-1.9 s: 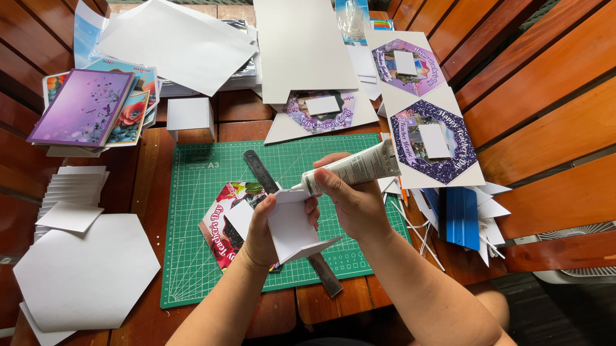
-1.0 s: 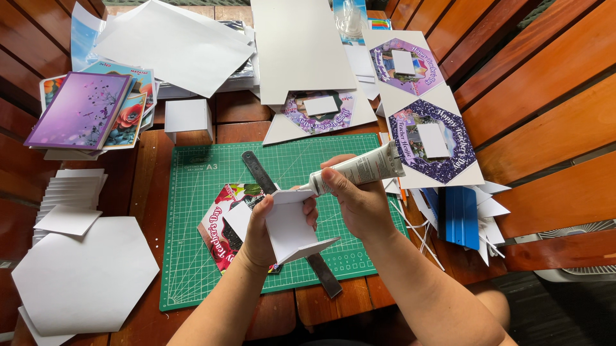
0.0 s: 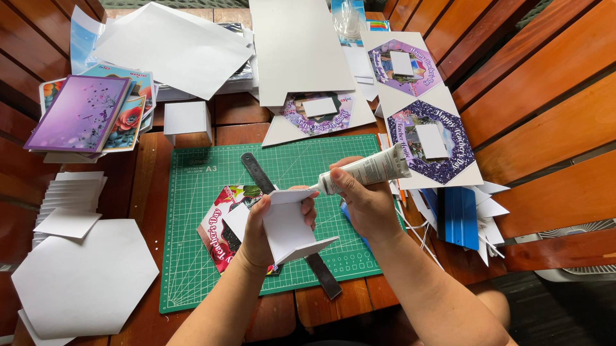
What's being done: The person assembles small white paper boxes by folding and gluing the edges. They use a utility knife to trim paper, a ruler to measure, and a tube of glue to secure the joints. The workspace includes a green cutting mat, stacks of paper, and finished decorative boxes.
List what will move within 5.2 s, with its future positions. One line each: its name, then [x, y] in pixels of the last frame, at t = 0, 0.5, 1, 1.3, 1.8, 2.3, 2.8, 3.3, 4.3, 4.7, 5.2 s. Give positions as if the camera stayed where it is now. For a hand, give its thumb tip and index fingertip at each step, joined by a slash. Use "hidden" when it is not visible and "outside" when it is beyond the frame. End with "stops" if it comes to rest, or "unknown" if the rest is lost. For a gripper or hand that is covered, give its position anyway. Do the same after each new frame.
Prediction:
folded white paper box piece: [291, 227] [290, 226] [289, 225] [289, 226] [294, 198] [288, 197] [278, 193] stops
white glue tube: [365, 171] [369, 171] [372, 172] [376, 171] [365, 178] [374, 181] [358, 192] [352, 193] [354, 192] [358, 190] [361, 188]
left hand: [260, 196]/[313, 193] [259, 196]/[313, 192] [258, 195]/[313, 192] [258, 196]/[314, 190] [258, 172]/[298, 184] [272, 178]/[298, 170] [267, 176]/[294, 167] stops
right hand: [341, 172]/[339, 168] [344, 171]/[344, 168] [345, 171]/[346, 169] [347, 170]/[349, 167] [365, 165]/[348, 167] [364, 175]/[349, 174] [328, 202]/[326, 193] [321, 203]/[317, 196] [321, 202]/[319, 196] [325, 200]/[323, 195] [331, 195]/[329, 190]

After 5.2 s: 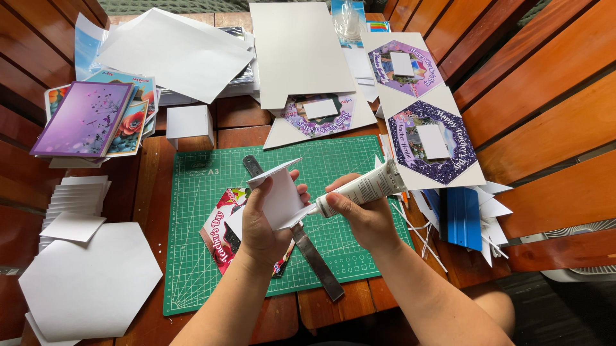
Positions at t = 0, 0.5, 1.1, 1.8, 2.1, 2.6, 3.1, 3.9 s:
folded white paper box piece: [279, 196] [278, 195] [279, 196] [279, 195] [280, 196] [280, 196] [289, 169] [349, 150]
white glue tube: [362, 189] [365, 187] [370, 186] [373, 184] [376, 183] [378, 183] [404, 198] [444, 222]
left hand: [267, 178]/[294, 170] [263, 176]/[291, 168] [263, 178]/[291, 169] [262, 177]/[291, 168] [262, 177]/[291, 169] [263, 177]/[292, 169] [282, 163]/[283, 169] [311, 152]/[308, 156]
right hand: [332, 197]/[329, 192] [336, 191]/[333, 190] [340, 189]/[337, 187] [344, 186]/[344, 183] [347, 185]/[347, 181] [350, 183]/[351, 180] [416, 181]/[391, 188] [454, 212]/[435, 210]

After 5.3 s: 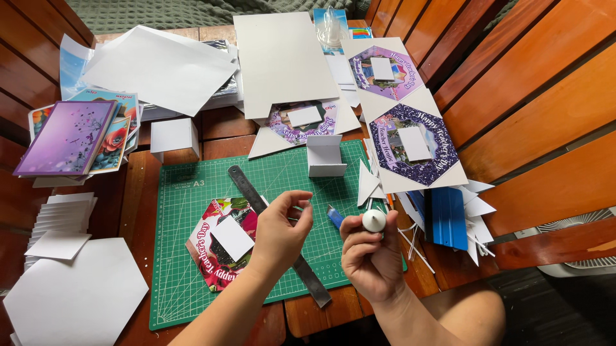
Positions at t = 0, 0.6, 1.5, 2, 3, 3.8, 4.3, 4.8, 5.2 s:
white glue tube: [374, 221] [363, 222] [367, 229] [368, 229] [369, 230] [378, 229] [365, 226] [358, 228] [351, 233]
left hand: [309, 209]/[312, 199] [328, 226]/[330, 217] [331, 233]/[335, 227] [331, 234]/[337, 228] [330, 234]/[334, 229] [325, 234]/[329, 232] [335, 234]/[322, 210] [325, 233]/[311, 251] [319, 246]/[311, 257]
right hand: [397, 213]/[363, 219] [383, 215]/[357, 213] [376, 225]/[354, 218] [376, 224]/[354, 218] [374, 225]/[354, 218] [370, 228]/[356, 220] [355, 223]/[341, 214] [349, 222]/[337, 220] [347, 225]/[335, 230]

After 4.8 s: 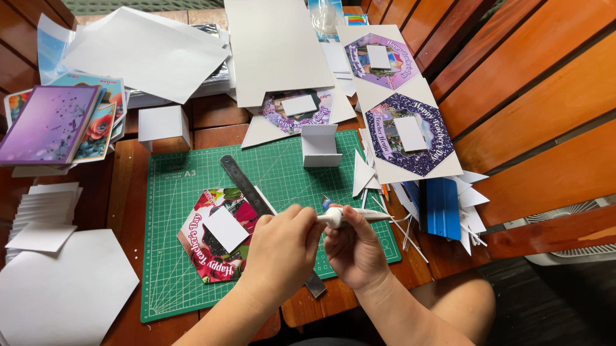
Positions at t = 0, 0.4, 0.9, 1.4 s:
white glue tube: [354, 216] [348, 221] [387, 230] [406, 212]
left hand: [322, 221]/[307, 239] [316, 234]/[307, 246] [299, 259]/[293, 234] [251, 279]/[222, 206]
right hand: [345, 211]/[333, 209] [343, 214]/[332, 219] [368, 254]/[367, 253] [409, 229]/[416, 211]

